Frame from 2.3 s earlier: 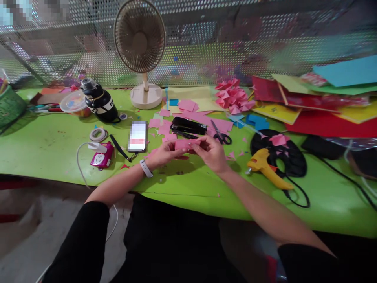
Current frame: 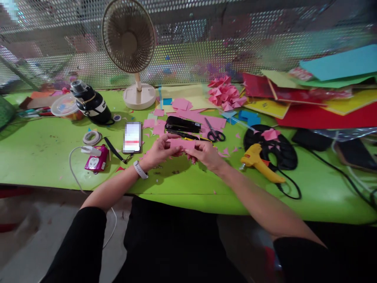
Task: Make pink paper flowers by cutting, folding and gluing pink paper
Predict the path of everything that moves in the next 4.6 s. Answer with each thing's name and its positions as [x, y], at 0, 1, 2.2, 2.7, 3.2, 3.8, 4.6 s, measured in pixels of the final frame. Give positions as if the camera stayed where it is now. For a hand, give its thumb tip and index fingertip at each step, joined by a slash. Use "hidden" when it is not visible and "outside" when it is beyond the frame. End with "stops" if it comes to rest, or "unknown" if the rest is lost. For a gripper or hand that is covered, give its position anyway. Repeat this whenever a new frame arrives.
pink paper piece with rounded edge: [183, 145] [179, 144] [182, 149] [183, 149] [184, 149] [186, 153] [184, 154]
left hand: [182, 148]/[179, 138] [182, 151]/[178, 137] [184, 154]/[181, 155] [185, 154]/[187, 154] [184, 154]/[188, 154] [186, 156]/[186, 160] [186, 160]/[184, 164]

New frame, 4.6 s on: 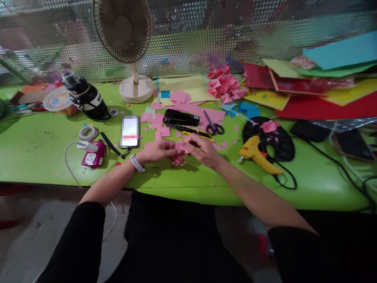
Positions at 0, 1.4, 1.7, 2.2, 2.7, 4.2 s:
pink paper piece with rounded edge: [182, 148] [179, 139] [177, 138] [174, 133] [168, 126] [170, 129]
black-handled scissors: [212, 125] [210, 124] [213, 128] [202, 133] [187, 140] [187, 143]
left hand: [184, 153]/[182, 157] [181, 142]/[175, 144] [179, 139]/[173, 144] [174, 133]/[173, 139] [169, 127]/[167, 133] [172, 131]/[170, 136]
right hand: [181, 146]/[188, 152] [208, 130]/[216, 132] [211, 134]/[219, 137] unknown

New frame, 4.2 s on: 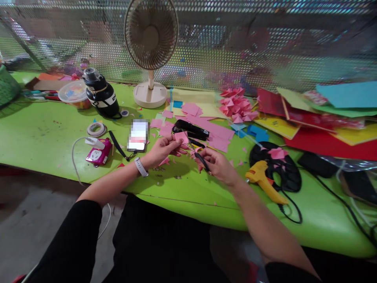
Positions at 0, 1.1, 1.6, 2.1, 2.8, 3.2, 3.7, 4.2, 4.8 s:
black-handled scissors: [198, 156] [198, 155] [200, 155] [200, 155] [201, 154] [201, 154] [201, 153] [201, 154] [223, 138]
left hand: [184, 140]/[181, 145] [185, 141]/[181, 146] [185, 142]/[181, 146] [185, 142]/[182, 145] [183, 142]/[181, 144] [183, 141]/[180, 143] [182, 141]/[179, 143] [181, 141]/[178, 143] [177, 134]/[176, 140]
right hand: [191, 161]/[199, 160] [193, 160]/[195, 159] [193, 160]/[200, 160] [194, 159]/[200, 160] [195, 158]/[202, 161] [195, 159]/[202, 161] [195, 158]/[202, 161] [196, 158]/[200, 161] [215, 137]/[221, 141]

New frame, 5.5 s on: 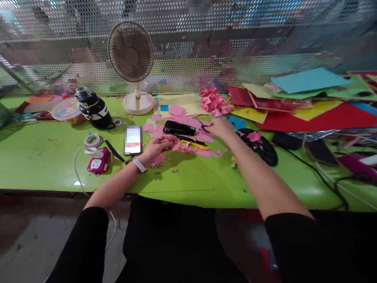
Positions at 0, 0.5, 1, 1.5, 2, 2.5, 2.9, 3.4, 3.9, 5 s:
pink paper piece with rounded edge: [175, 144] [173, 140] [184, 147] [185, 166] stops
pink paper squares: [158, 160] [158, 160] [158, 160] [158, 160] [161, 152] [162, 151] [170, 140] [185, 144] [183, 144] [188, 144]
left hand: [173, 144]/[173, 138] [174, 140]/[171, 139] [171, 140]/[172, 136] [152, 161]/[148, 151] [153, 156]/[148, 153] [154, 149]/[151, 152] [163, 138]/[159, 143] [178, 146]/[177, 144] [180, 147]/[177, 139] [178, 142]/[178, 145]
right hand: [202, 128]/[208, 131] [178, 143]/[178, 147] [186, 150]/[191, 154] [186, 164]/[193, 164] [187, 159]/[191, 160] [186, 160]/[190, 161] [187, 152]/[184, 148] [188, 151]/[183, 149] [186, 148]/[189, 144] [187, 149]/[189, 150]

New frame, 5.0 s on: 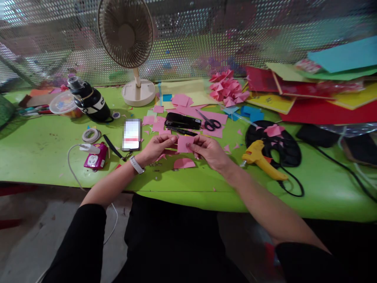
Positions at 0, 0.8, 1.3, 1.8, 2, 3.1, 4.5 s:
pink paper squares: [186, 144] [185, 144] [184, 148] [184, 148] [184, 150] [192, 138] [182, 145]
left hand: [177, 138]/[178, 141] [178, 142]/[177, 143] [178, 153]/[181, 136] [178, 154]/[182, 138] [177, 153]/[182, 139] [160, 132]/[160, 132] [183, 147]/[185, 147]
right hand: [187, 147]/[190, 146] [186, 148]/[189, 147] [183, 152]/[180, 139] [184, 151]/[182, 141] [184, 150]/[181, 141] [196, 140]/[197, 130] [188, 147]/[188, 146]

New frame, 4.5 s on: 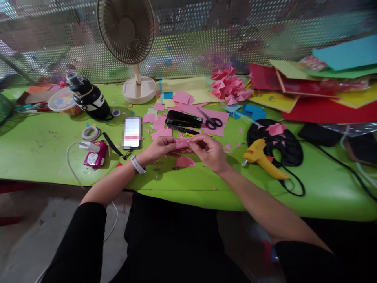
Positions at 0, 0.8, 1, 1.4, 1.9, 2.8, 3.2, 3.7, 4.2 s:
left hand: [184, 145]/[186, 145] [185, 147]/[186, 145] [186, 148]/[186, 145] [187, 149]/[186, 149] [187, 149]/[185, 151] [186, 149]/[184, 151] [187, 149]/[183, 150] [184, 148]/[179, 150] [183, 151]/[178, 153]
right hand: [189, 145]/[189, 145] [193, 145]/[190, 144] [196, 139]/[194, 138] [190, 144]/[190, 143] [191, 144]/[190, 143] [187, 148]/[188, 148] [186, 147]/[188, 150] [188, 145]/[191, 148] [188, 152]/[189, 156]

